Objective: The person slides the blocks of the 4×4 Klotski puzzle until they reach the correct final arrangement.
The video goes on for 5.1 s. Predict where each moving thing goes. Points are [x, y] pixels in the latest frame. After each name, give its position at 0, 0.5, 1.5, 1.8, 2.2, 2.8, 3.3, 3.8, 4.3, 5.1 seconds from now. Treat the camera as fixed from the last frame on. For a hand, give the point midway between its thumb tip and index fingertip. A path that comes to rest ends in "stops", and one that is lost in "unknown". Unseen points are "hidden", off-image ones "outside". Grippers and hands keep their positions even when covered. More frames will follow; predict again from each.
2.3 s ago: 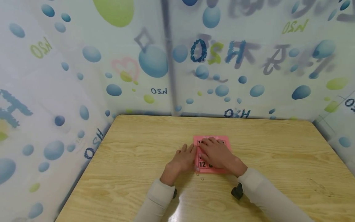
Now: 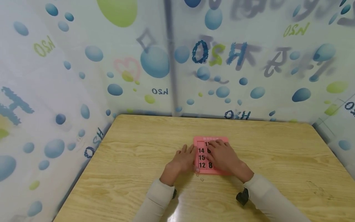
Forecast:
pink number 9 tile: [215, 144] [215, 144] [215, 144] [215, 144] [215, 144] [212, 144] [210, 144] stops
right hand: [203, 152] [200, 152] [206, 150] [211, 150] [210, 152] [208, 152] [204, 152] [203, 152] [212, 150] [215, 151]

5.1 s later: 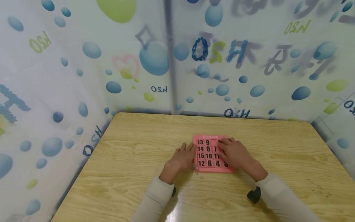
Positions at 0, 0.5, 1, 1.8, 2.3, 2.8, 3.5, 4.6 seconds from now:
right hand: [214, 149] [212, 149] [210, 150] [216, 152] [220, 157] [219, 154] [219, 151] [221, 154]

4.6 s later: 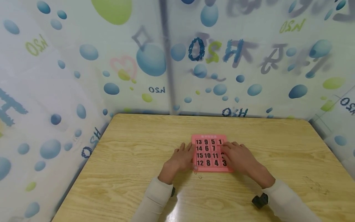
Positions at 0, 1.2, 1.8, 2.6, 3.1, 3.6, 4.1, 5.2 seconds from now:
right hand: [219, 153] [220, 158] [219, 156] [218, 154] [221, 160] [222, 167] [221, 166] [215, 164]

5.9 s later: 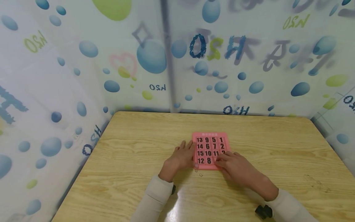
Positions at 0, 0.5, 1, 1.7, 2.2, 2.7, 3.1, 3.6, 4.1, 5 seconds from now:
pink number 8 tile: [209, 161] [209, 161] [209, 161] [209, 161] [209, 161] [211, 161] [214, 161] [216, 161] [217, 160] hidden
right hand: [213, 167] [216, 167] [220, 167] [219, 167] [205, 167] [207, 167] [209, 167] [212, 167] [214, 167] [198, 167]

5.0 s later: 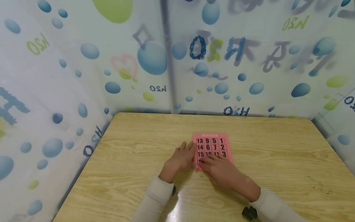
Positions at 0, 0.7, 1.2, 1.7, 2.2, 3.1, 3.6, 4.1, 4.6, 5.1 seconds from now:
pink number 12 tile: [202, 162] [206, 162] [209, 162] hidden hidden hidden hidden hidden hidden hidden
pink number 15 tile: [201, 154] [201, 154] [201, 154] [201, 154] [200, 155] [201, 162] stops
right hand: [198, 168] [204, 169] [207, 169] [202, 165] [198, 162] [197, 169] [198, 159] [197, 157] [196, 154] [197, 158]

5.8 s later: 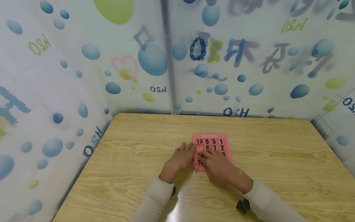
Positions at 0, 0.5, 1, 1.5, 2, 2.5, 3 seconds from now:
pink number 13 tile: [200, 141] [200, 141] [199, 142] [199, 142] [200, 146] stops
right hand: [197, 162] [197, 154] [197, 149] [196, 150] [197, 153] [197, 156] [200, 152]

